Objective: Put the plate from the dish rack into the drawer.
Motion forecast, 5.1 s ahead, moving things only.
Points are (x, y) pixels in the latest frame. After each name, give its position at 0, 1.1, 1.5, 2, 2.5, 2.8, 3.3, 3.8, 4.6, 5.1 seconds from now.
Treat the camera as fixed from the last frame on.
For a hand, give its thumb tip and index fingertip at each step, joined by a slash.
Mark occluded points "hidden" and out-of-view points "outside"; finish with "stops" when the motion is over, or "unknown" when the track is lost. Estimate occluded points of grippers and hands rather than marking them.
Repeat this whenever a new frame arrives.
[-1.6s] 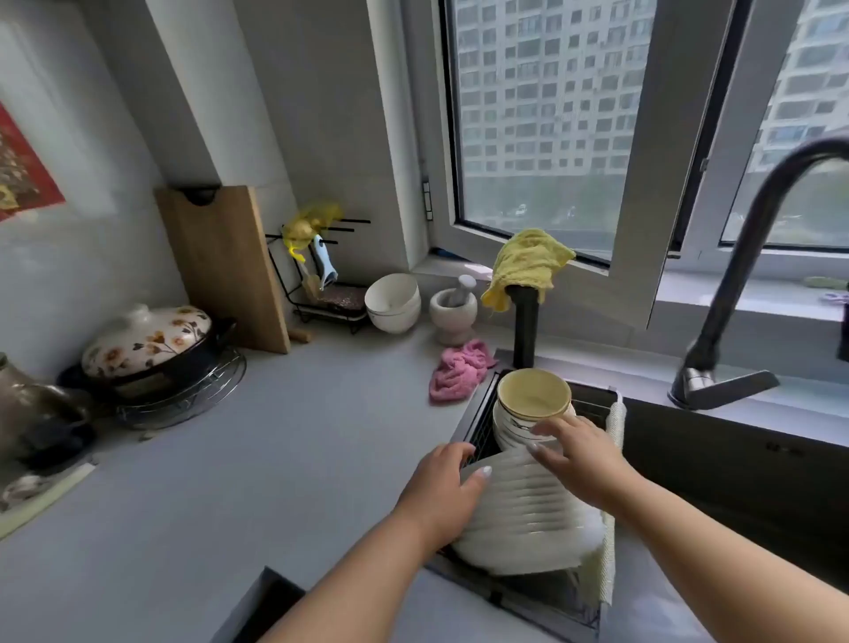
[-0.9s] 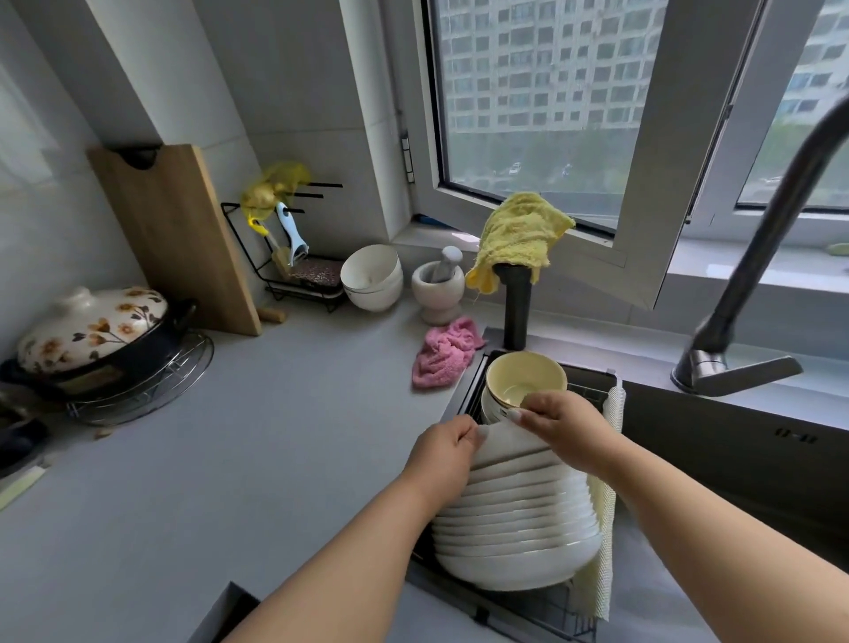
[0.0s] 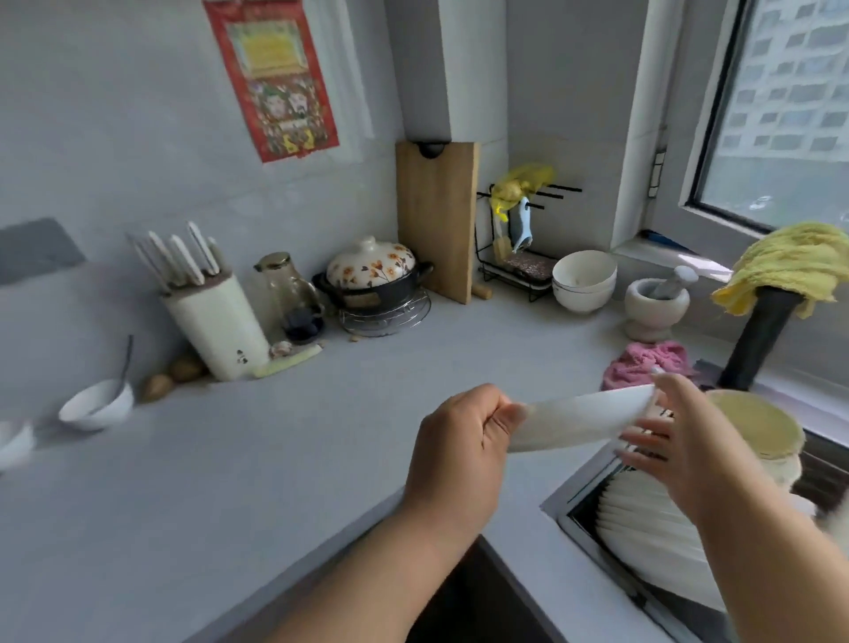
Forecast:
white shallow plate: (581, 419) outside outside outside outside outside outside outside outside outside
right hand: (637, 375)/(628, 389) outside outside outside outside outside outside outside unknown

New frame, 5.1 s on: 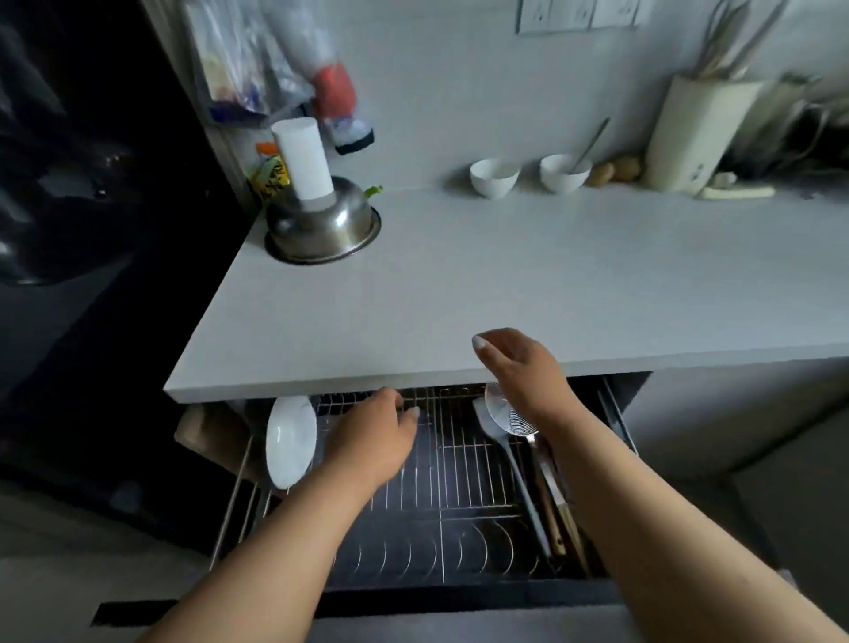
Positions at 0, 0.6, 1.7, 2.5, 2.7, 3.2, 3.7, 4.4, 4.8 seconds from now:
white shallow plate: hidden hidden outside outside outside outside outside (549, 426) (456, 452)
left hand: (416, 399)/(403, 394) outside outside outside outside outside outside (495, 448)/(510, 458) (378, 481)/(385, 490)
right hand: (474, 335)/(472, 338) outside outside outside outside outside outside (623, 391)/(608, 398) (499, 403)/(493, 414)

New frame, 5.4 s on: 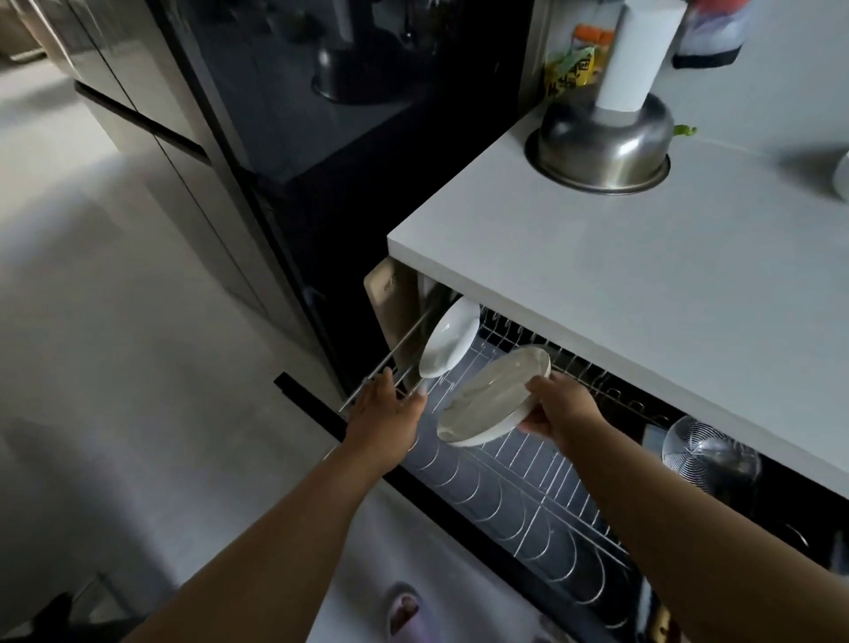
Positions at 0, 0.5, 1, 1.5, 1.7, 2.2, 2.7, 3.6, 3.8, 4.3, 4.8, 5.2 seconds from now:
white shallow plate: (492, 396) (478, 371) (464, 361) (457, 355) (453, 353) (460, 349) stops
left hand: (419, 386)/(389, 364) (412, 384)/(387, 348) (416, 390)/(396, 347) (416, 389)/(395, 346) (415, 388)/(393, 342) (410, 389)/(392, 351) (544, 407)/(530, 377) outside unknown
right hand: (528, 385)/(528, 380) (495, 351)/(513, 338) (473, 327)/(482, 328) (457, 314)/(469, 325) (456, 317)/(459, 326) (448, 340)/(457, 360) (631, 407)/(626, 423) unknown

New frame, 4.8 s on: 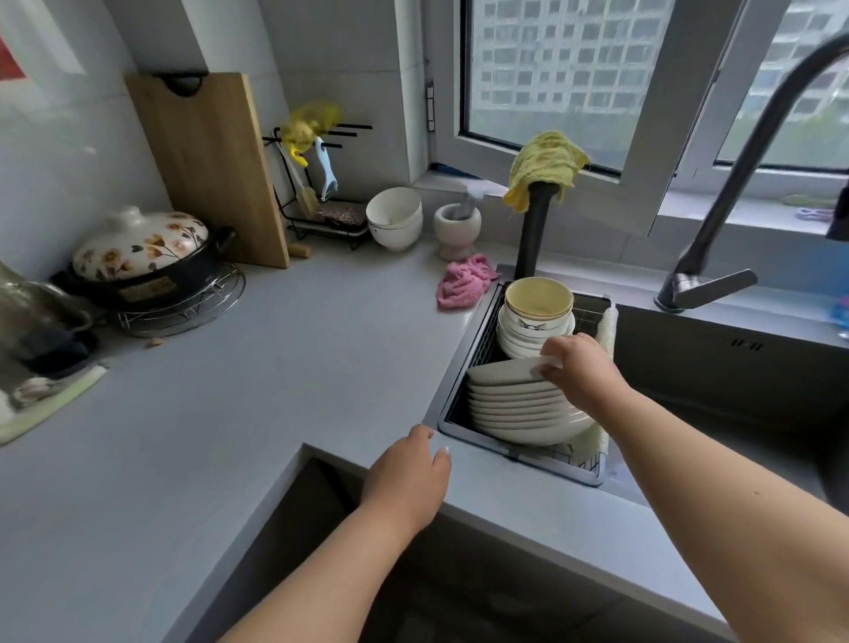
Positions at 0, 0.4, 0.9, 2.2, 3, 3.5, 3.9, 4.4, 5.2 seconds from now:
white shallow plate: (515, 371) (523, 351) (420, 553) hidden hidden hidden hidden hidden hidden
left hand: (443, 437)/(432, 418) (440, 429)/(434, 424) (353, 584)/(367, 543) unknown
right hand: (533, 367)/(544, 363) (546, 346)/(562, 333) (468, 634)/(485, 591) unknown

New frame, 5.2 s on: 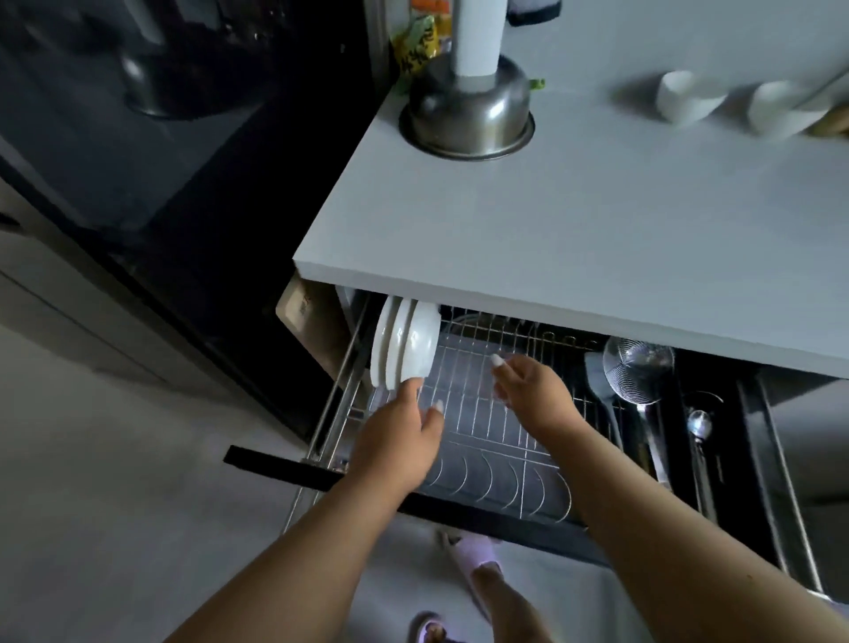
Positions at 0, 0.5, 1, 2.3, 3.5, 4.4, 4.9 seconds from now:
left hand: (437, 398)/(423, 370) (621, 410)/(601, 374) outside outside outside outside (753, 391)/(761, 429)
right hand: (492, 356)/(502, 391) (700, 384)/(681, 409) outside outside unknown

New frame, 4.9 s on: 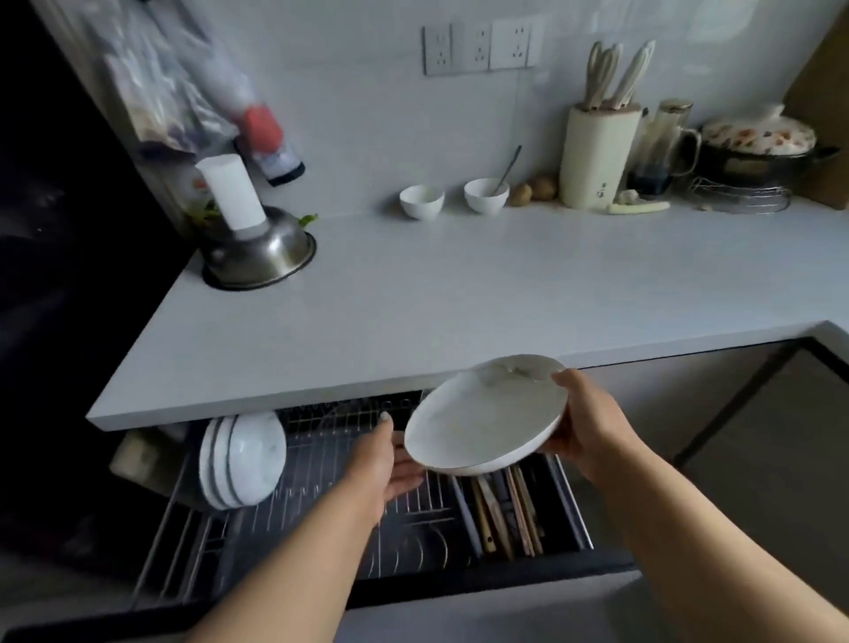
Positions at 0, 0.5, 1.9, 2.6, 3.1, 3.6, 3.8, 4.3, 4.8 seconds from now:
white shallow plate: (486, 414) (277, 474) (244, 470) (231, 463) (231, 463) (231, 463) (231, 463) hidden hidden
left hand: (388, 416)/(412, 440) (170, 491)/(182, 521) (148, 541)/(139, 537) (156, 537)/(147, 530) (203, 468)/(198, 449) (304, 410)/(301, 393) (386, 404)/(380, 387) (688, 363)/(668, 336) outside
right hand: (551, 377)/(534, 382) (318, 433)/(312, 443) (243, 436)/(256, 440) (238, 447)/(266, 432) (281, 450)/(281, 456) (343, 405)/(345, 434) (412, 394)/(414, 420) (700, 334)/(685, 360) outside

